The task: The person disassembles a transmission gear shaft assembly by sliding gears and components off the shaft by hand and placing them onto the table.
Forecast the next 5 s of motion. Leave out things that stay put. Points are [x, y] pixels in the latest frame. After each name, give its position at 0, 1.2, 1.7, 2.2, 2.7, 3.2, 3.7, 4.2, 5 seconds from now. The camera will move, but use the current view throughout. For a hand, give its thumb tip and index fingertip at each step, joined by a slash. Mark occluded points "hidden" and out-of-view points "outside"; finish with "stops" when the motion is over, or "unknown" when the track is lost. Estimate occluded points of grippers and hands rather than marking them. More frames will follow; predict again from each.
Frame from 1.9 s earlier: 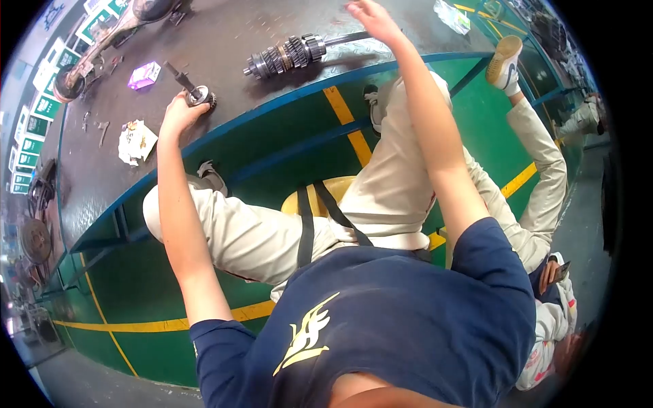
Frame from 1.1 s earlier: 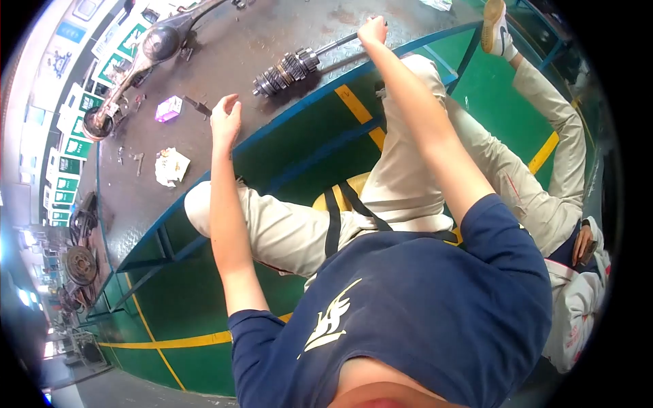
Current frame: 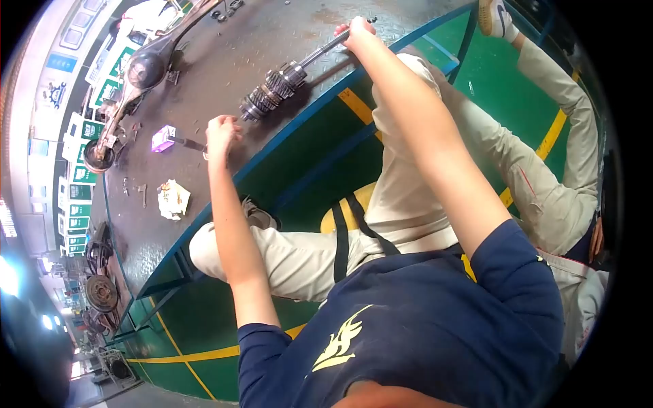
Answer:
transmission gear shaft assembly: [283, 83] [282, 84] [280, 81] [286, 78] [284, 68] [282, 58] [293, 69] [302, 61] [316, 55]
left hand: [229, 119]/[235, 118] [235, 105]/[252, 114] [236, 103]/[251, 115] [237, 97]/[254, 116] [232, 91]/[246, 110] [224, 94]/[244, 117] [249, 112]/[271, 130] [281, 111]/[300, 132] [313, 79]/[326, 120]
right hand: [358, 21]/[350, 24] [326, 34]/[321, 40] [320, 42]/[315, 42] [319, 39]/[321, 36] [329, 28]/[331, 27] [336, 16]/[335, 18] [336, 14]/[331, 20] [335, 6]/[330, 14] outside

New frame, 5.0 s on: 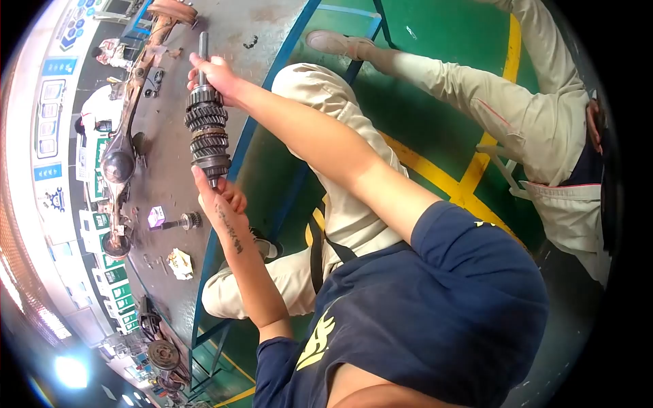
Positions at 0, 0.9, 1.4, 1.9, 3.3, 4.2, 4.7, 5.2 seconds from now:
transmission gear shaft assembly: [207, 120] [208, 104] [210, 110] [207, 138] [203, 163] [208, 164] stops
left hand: [189, 169]/[220, 188] [187, 153]/[212, 179] [194, 154]/[216, 178] [213, 180]/[227, 191] [188, 199]/[203, 202] [189, 202]/[201, 202] stops
right hand: [193, 57]/[193, 65] [209, 28]/[202, 39] [212, 40]/[212, 55] [197, 84]/[197, 96] [199, 119]/[202, 119] [208, 120]/[210, 121] [211, 105]/[215, 103] [217, 92]/[220, 94]

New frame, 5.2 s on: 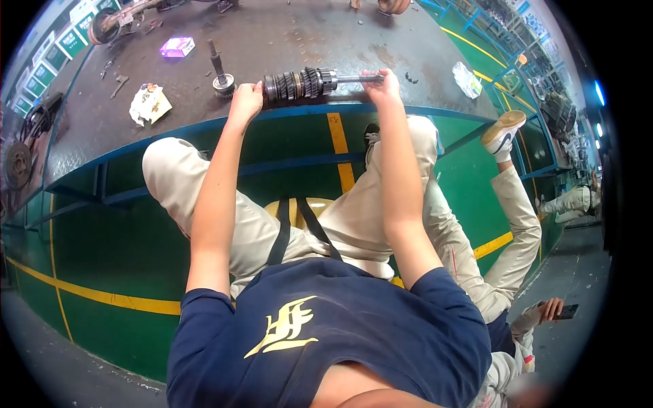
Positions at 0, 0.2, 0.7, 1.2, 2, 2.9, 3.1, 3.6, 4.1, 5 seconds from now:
transmission gear shaft assembly: [308, 84] [308, 82] [310, 83] [311, 82] [311, 75] [315, 76] [320, 76] [314, 78] [307, 75] [309, 74]
left hand: [261, 81]/[259, 93] [263, 78]/[259, 91] [262, 90]/[264, 88] [261, 91]/[260, 86] [257, 84]/[261, 73] [255, 83]/[259, 70] [259, 83]/[260, 72] [267, 86]/[266, 71] [266, 88]/[263, 77] [266, 84]/[265, 61]
right hand: [380, 70]/[376, 72] [384, 69]/[381, 72] [378, 77]/[381, 74] [347, 87]/[343, 73] [339, 87]/[340, 64] [337, 87]/[343, 69] [341, 91]/[345, 73] [338, 86]/[340, 83] [331, 72]/[340, 65] [332, 75]/[341, 63]

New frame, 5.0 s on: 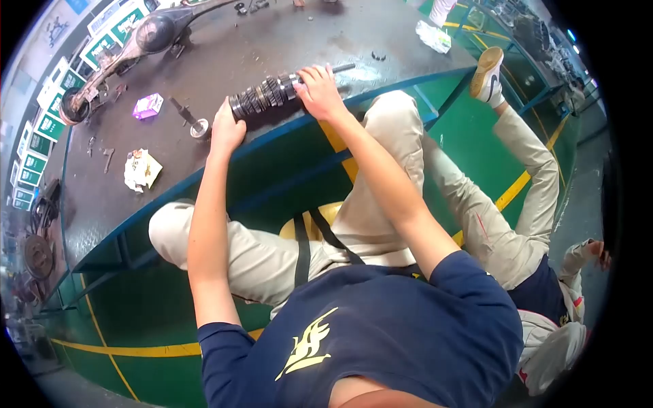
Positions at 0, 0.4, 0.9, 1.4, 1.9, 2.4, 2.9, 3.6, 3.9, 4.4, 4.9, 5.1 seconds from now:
left hand: [237, 118]/[228, 96] [242, 130]/[230, 108] [238, 124]/[227, 102] [235, 125]/[226, 103] [228, 121]/[224, 100] [234, 120]/[224, 96] [227, 122]/[218, 96] [237, 127]/[225, 101] [236, 133]/[219, 102] [235, 138]/[219, 108] [238, 133]/[220, 107] [239, 131]/[222, 98]
right hand: [294, 86]/[300, 71] [306, 87]/[304, 79] [315, 92]/[304, 73] [315, 97]/[304, 75] [314, 89]/[303, 75] [310, 98]/[305, 72] [310, 94]/[306, 78] [304, 91]/[296, 72] [309, 96]/[294, 69] [310, 96]/[296, 71] [305, 90]/[299, 79] [309, 97]/[302, 73]

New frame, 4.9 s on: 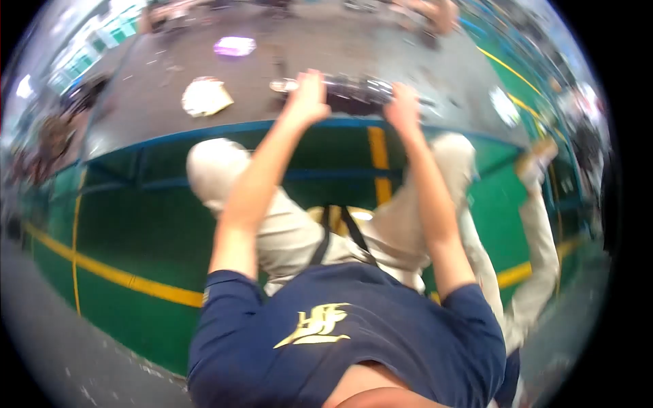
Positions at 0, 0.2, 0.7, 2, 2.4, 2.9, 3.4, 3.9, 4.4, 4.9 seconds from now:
left hand: [322, 107]/[316, 77] [322, 106]/[322, 71] [322, 108]/[320, 78] [329, 100]/[324, 73] [327, 105]/[324, 76] [324, 101]/[323, 81] [329, 95]/[330, 85] [322, 103]/[323, 79] [328, 105]/[328, 84] [312, 96]/[317, 73]

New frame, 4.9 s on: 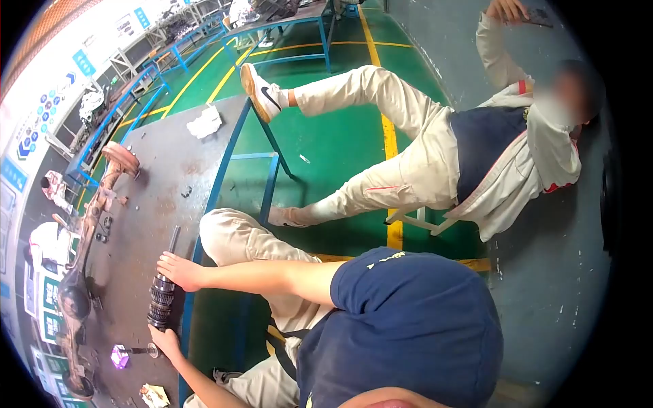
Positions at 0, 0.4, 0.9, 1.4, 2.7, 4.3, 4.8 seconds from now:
right hand: [177, 280]/[159, 267] [181, 283]/[160, 269] [168, 283]/[165, 283] [173, 274]/[155, 269] [182, 284]/[165, 271] [173, 282]/[162, 269] unknown

